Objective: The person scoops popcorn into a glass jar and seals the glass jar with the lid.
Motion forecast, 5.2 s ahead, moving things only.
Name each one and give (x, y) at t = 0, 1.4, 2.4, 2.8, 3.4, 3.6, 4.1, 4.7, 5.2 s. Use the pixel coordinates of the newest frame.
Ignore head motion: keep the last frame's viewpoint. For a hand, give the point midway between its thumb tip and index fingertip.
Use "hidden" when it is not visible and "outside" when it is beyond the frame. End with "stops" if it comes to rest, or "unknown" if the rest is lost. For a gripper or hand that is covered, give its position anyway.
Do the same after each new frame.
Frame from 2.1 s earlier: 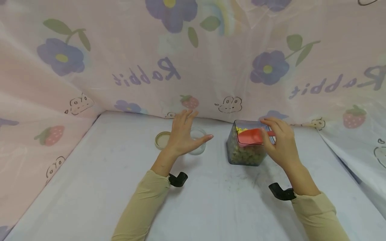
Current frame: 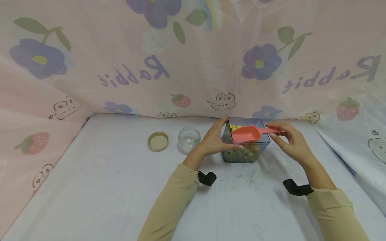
red plastic scoop: (252, 134) (257, 128) (261, 123) (260, 124) (256, 128) (255, 130) (254, 131) (254, 128) (255, 127)
right hand: (271, 132) (279, 127) (283, 118) (280, 120) (271, 122) (270, 126) stops

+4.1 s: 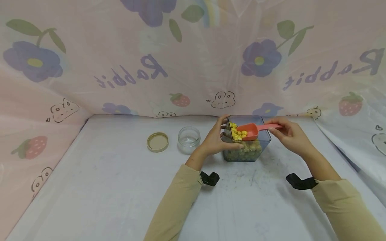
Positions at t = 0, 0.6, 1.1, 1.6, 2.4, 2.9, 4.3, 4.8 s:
red plastic scoop: (254, 130) (255, 127) (255, 126) (256, 125) (257, 124) (256, 124) (231, 126) (221, 129)
left hand: (239, 129) (238, 129) (238, 129) (238, 129) (238, 129) (235, 129) (203, 128) (195, 131)
right hand: (270, 127) (271, 126) (271, 125) (274, 125) (275, 126) (275, 125) (254, 129) (242, 133)

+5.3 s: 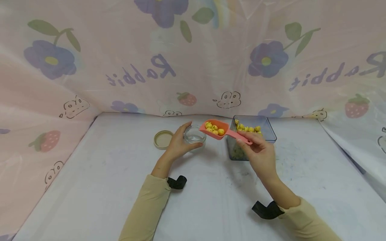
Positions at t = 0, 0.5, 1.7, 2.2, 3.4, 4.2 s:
red plastic scoop: (221, 131) (214, 133) (207, 136) (208, 134) (213, 135) (219, 131)
right hand: (241, 137) (231, 142) (220, 139) (221, 136) (228, 142) (236, 138)

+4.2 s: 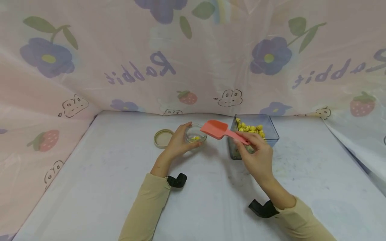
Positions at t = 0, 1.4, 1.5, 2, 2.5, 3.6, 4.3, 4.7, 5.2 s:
red plastic scoop: (220, 131) (242, 121) (243, 121) (253, 119) (261, 120) (267, 124) (267, 123) (266, 122) (264, 123)
left hand: (198, 133) (218, 128) (220, 128) (228, 127) (235, 127) (247, 125) stops
right hand: (238, 137) (264, 128) (265, 127) (276, 126) (285, 126) (291, 124) (290, 121) (286, 118) (282, 117)

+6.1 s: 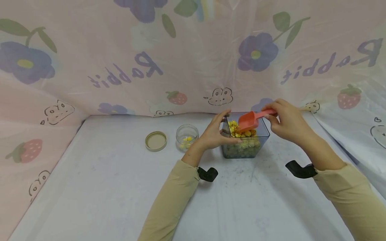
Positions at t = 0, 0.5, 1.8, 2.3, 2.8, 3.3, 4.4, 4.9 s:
red plastic scoop: (252, 120) (246, 121) (251, 122) (256, 120) (257, 120) (257, 120) (243, 121) (232, 123)
left hand: (238, 124) (238, 124) (238, 124) (238, 124) (238, 124) (237, 124) (209, 123) (198, 124)
right hand: (268, 114) (257, 118) (269, 119) (275, 119) (277, 118) (278, 119) (265, 122) (256, 125)

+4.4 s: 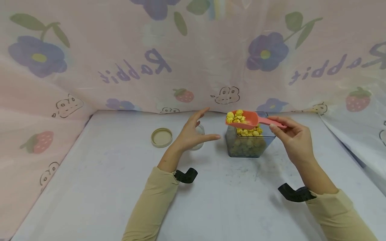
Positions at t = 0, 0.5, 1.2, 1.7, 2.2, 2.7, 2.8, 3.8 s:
red plastic scoop: (250, 120) (240, 122) (227, 123) (220, 125) (215, 128) (212, 130) (211, 131) (208, 134)
left hand: (216, 122) (205, 122) (194, 124) (191, 129) stops
right hand: (272, 122) (263, 124) (250, 127) (240, 132) (234, 137) (229, 139) (228, 140) (223, 139)

